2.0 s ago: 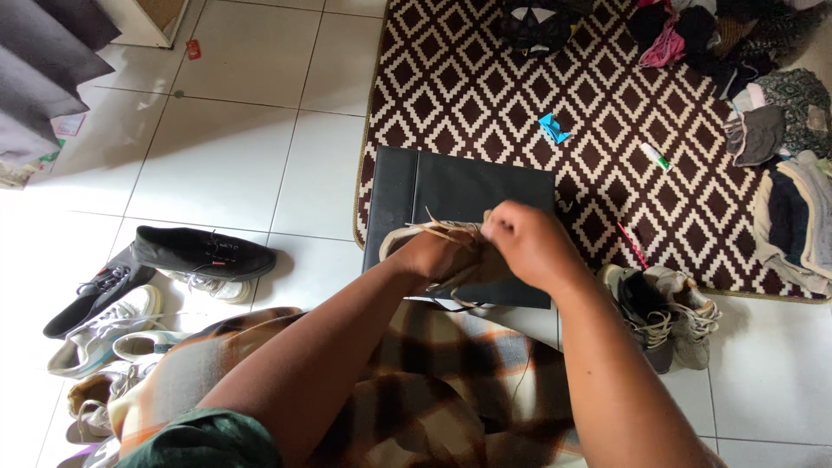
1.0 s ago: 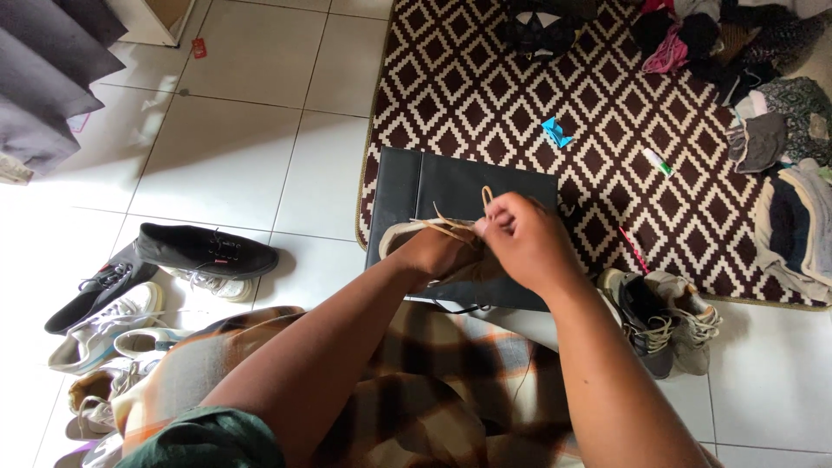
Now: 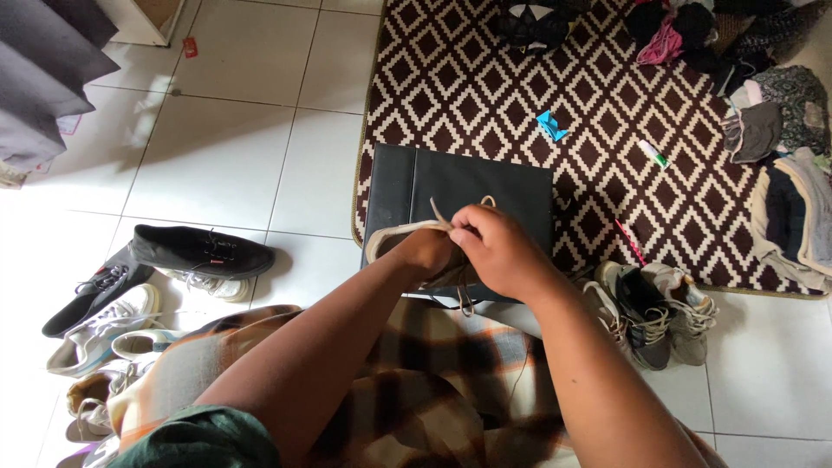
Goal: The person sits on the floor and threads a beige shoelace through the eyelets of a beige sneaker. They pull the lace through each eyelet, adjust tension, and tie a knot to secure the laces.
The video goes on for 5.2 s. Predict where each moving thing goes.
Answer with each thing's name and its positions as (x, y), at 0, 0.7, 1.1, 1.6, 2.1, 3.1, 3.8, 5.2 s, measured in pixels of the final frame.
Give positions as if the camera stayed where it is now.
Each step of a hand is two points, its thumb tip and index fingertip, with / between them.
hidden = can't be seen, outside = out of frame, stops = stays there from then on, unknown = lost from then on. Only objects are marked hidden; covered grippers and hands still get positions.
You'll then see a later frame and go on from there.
beige sneaker: (442, 257) (444, 267) (449, 262) (446, 255) (448, 247) (443, 252) (441, 239) (536, 137)
beige shoelace: (458, 234) (463, 222) (448, 264) (462, 246) (467, 227) (458, 232) (484, 205) (531, 169)
left hand: (457, 239)/(470, 244) (457, 245)/(463, 258) (459, 242)/(472, 246) (464, 226)/(466, 248) (455, 210)/(467, 234) (446, 220)/(456, 245) (448, 202)/(453, 221) (490, 167)/(528, 158)
right hand: (456, 233)/(460, 230) (465, 226)/(458, 224) (486, 228)/(487, 227) (477, 233)/(484, 238) (485, 222)/(488, 216) (478, 215)/(467, 217) (503, 166)/(496, 160) (533, 167)/(545, 168)

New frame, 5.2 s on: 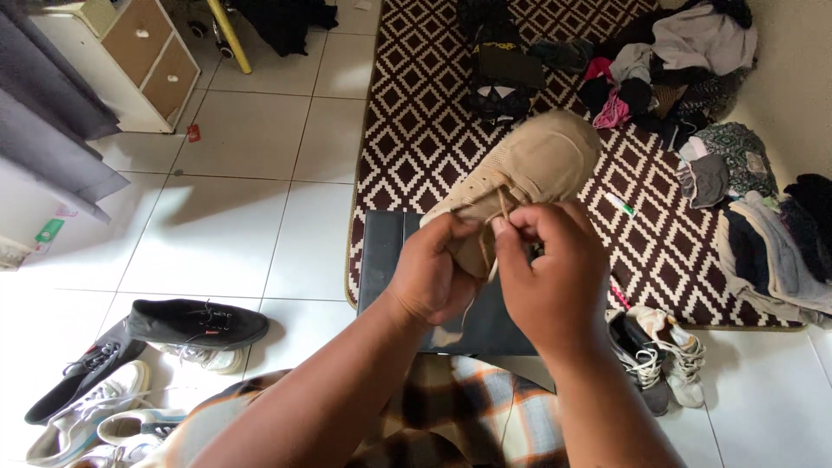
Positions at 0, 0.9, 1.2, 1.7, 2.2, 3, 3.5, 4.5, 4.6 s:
beige sneaker: (504, 195) (499, 218) (495, 232) (500, 236) (478, 206) (480, 220) (484, 229) (477, 217) (476, 215)
beige shoelace: (499, 224) (516, 231) (512, 237) (501, 269) (486, 218) (479, 225) (496, 220) (486, 216) (484, 214)
left hand: (467, 222)/(500, 213) (486, 253)/(503, 247) (485, 261)/(504, 259) (501, 275)/(505, 268) (423, 185)/(481, 196) (501, 260)/(503, 246) (462, 213)/(497, 233) (480, 238)/(478, 236) (481, 238)/(477, 230)
right hand: (501, 222)/(511, 222) (527, 243)/(525, 237) (516, 259)/(512, 240) (514, 264)/(507, 269) (504, 271)/(511, 285) (545, 241)/(545, 227) (528, 246)/(576, 197) (506, 249)/(514, 246) (508, 248)/(518, 249)

